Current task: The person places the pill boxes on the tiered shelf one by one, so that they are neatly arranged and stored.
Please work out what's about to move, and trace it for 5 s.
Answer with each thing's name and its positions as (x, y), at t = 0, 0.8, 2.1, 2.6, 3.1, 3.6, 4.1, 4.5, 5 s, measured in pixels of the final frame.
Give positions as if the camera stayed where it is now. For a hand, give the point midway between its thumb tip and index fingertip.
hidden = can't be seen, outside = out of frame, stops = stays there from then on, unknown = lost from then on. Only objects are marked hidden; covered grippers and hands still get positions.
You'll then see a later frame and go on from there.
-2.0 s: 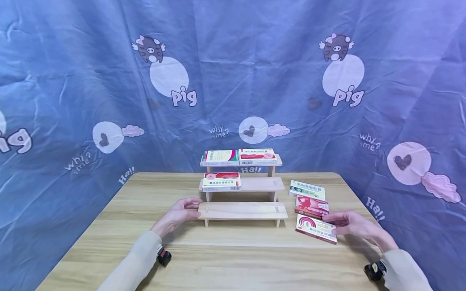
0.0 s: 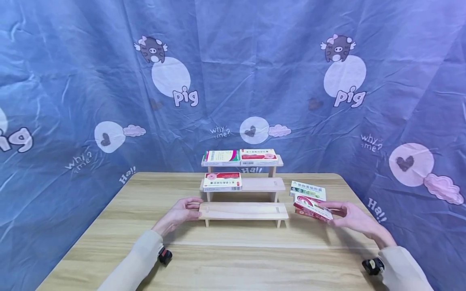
white pill box with red arcs: (313, 209) (296, 199) (268, 183) (262, 184) (260, 182) stops
right hand: (331, 216) (313, 205) (285, 190) (278, 188) (277, 186) (277, 185) (278, 184) (285, 184) (294, 188)

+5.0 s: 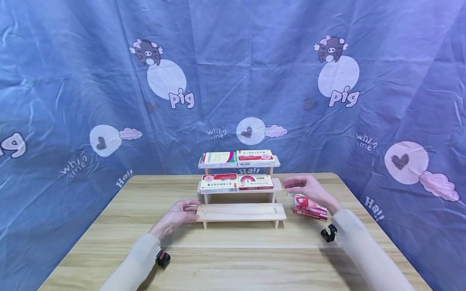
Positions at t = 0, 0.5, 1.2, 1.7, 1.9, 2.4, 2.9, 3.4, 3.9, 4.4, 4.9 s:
red pill box: (310, 209) (310, 209) (310, 209) (309, 207) (309, 207) (309, 211) (308, 213) (308, 209) (302, 208) (289, 212) (277, 213)
right hand: (291, 188) (307, 195) (323, 207) (325, 211) (325, 211) (325, 217) (326, 222) (328, 215) (323, 215) (311, 218) (297, 219)

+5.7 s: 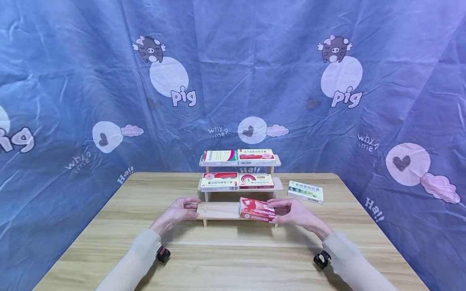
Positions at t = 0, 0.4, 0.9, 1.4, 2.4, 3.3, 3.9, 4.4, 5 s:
red pill box: (257, 210) (245, 210) (231, 210) (222, 210) stops
right hand: (275, 215) (262, 216) (247, 215) (237, 214) (233, 212) (247, 210) (264, 207) (279, 200) (298, 189)

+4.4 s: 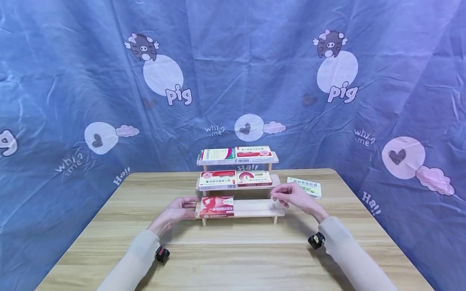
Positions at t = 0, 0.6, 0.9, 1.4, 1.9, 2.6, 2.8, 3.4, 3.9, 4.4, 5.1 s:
white and green pill box: (305, 187) (305, 187) (305, 187) (305, 190) (305, 190) (304, 189) (303, 190) (302, 194) (301, 194) (301, 197) (293, 204)
right hand: (278, 197) (296, 186) (302, 188) (310, 189) (314, 190) (317, 197) (317, 199) (318, 202) (319, 201) (321, 204) (316, 209)

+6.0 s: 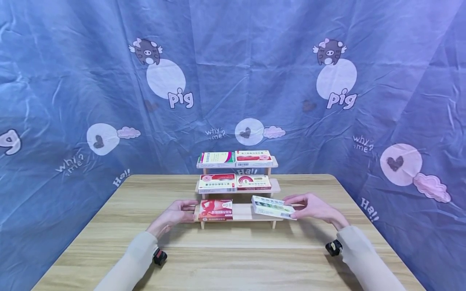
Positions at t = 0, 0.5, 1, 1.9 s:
white and green pill box: (273, 208) (266, 210) (261, 211) (256, 210)
right hand: (294, 212) (287, 215) (280, 216) (274, 215)

